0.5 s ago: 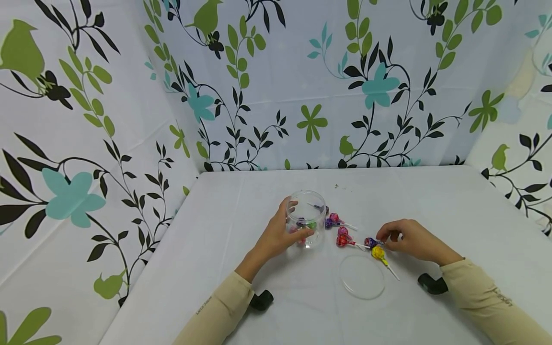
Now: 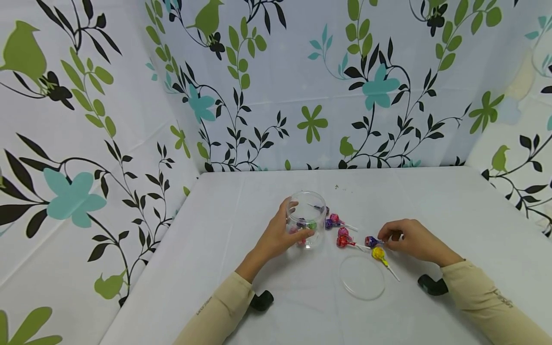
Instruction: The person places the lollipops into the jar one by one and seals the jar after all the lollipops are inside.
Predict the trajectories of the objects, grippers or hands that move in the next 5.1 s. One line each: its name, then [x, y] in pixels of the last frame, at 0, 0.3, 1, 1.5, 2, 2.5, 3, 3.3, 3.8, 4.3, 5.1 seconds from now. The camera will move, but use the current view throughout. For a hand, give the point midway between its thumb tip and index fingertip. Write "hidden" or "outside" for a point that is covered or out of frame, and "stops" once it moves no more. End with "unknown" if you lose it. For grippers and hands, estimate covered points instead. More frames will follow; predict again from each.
blue and pink wrapped lollipop: [371, 241] [371, 240] [369, 231] [357, 218] [345, 211] [338, 207] [328, 206] [322, 205] [312, 204] [302, 204] [301, 222]
right hand: [376, 242] [376, 241] [373, 231] [363, 218] [351, 211] [343, 208] [334, 207] [329, 205] [318, 203] [307, 203] [312, 201]

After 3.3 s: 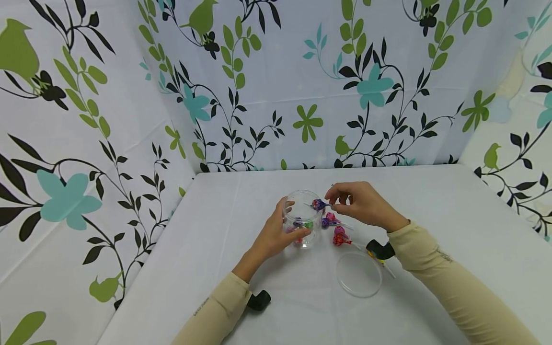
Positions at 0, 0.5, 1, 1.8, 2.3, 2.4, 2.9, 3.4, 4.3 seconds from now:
blue and pink wrapped lollipop: [318, 204] [308, 203] [298, 203] [298, 221] stops
right hand: [325, 204] [314, 202] [304, 202] [308, 200] [326, 200] [329, 201] [336, 206] [336, 213] [334, 222]

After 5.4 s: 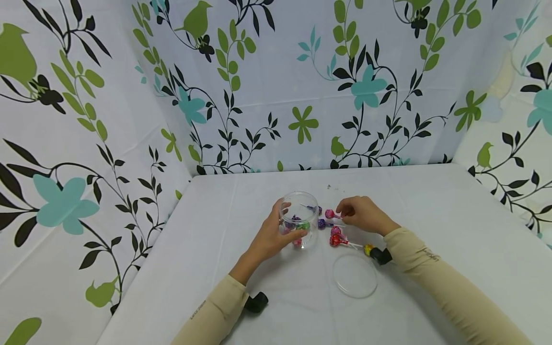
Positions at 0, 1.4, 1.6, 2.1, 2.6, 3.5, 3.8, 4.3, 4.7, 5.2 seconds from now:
pink wrapped lollipop: [330, 214] [325, 195] [320, 194] [305, 194] [297, 200] [293, 228] stops
right hand: [334, 217] [331, 200] [327, 199] [313, 200] [305, 204] [326, 203] [331, 208] [336, 221] [337, 229] [337, 235]

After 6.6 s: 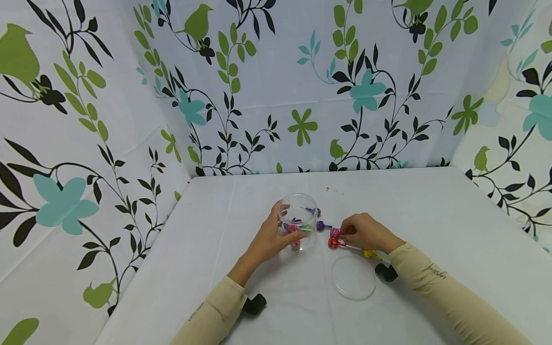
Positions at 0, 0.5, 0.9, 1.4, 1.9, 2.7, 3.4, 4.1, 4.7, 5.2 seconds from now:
pink wrapped lollipop: [335, 233] [335, 232] [336, 225] [334, 215] [331, 205] [313, 198] [292, 202] [290, 228] stops
right hand: [336, 238] [337, 235] [338, 229] [337, 220] [334, 210] [317, 203] [297, 205] [309, 200] [324, 205] [325, 212]

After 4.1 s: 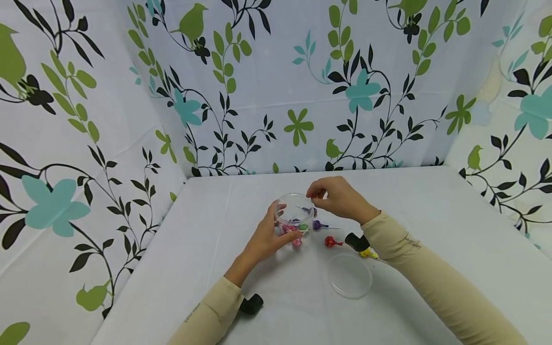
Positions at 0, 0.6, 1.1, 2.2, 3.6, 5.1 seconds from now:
purple wrapped lollipop: [317, 225] [317, 225] [317, 225] [317, 226] [320, 214] [320, 194]
right hand: [305, 200] [321, 204] [322, 212] [319, 226] [328, 218] [328, 200]

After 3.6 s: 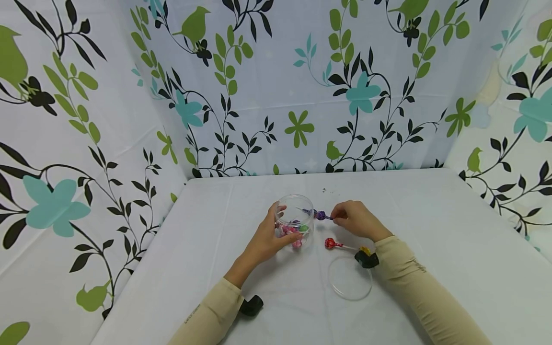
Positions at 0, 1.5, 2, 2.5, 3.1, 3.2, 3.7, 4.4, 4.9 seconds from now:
purple wrapped lollipop: [321, 216] [320, 196] [307, 196] [294, 199] [292, 221] stops
right hand: [328, 219] [328, 201] [315, 200] [302, 203] [298, 204] [300, 203] [322, 205] [346, 222] [361, 239]

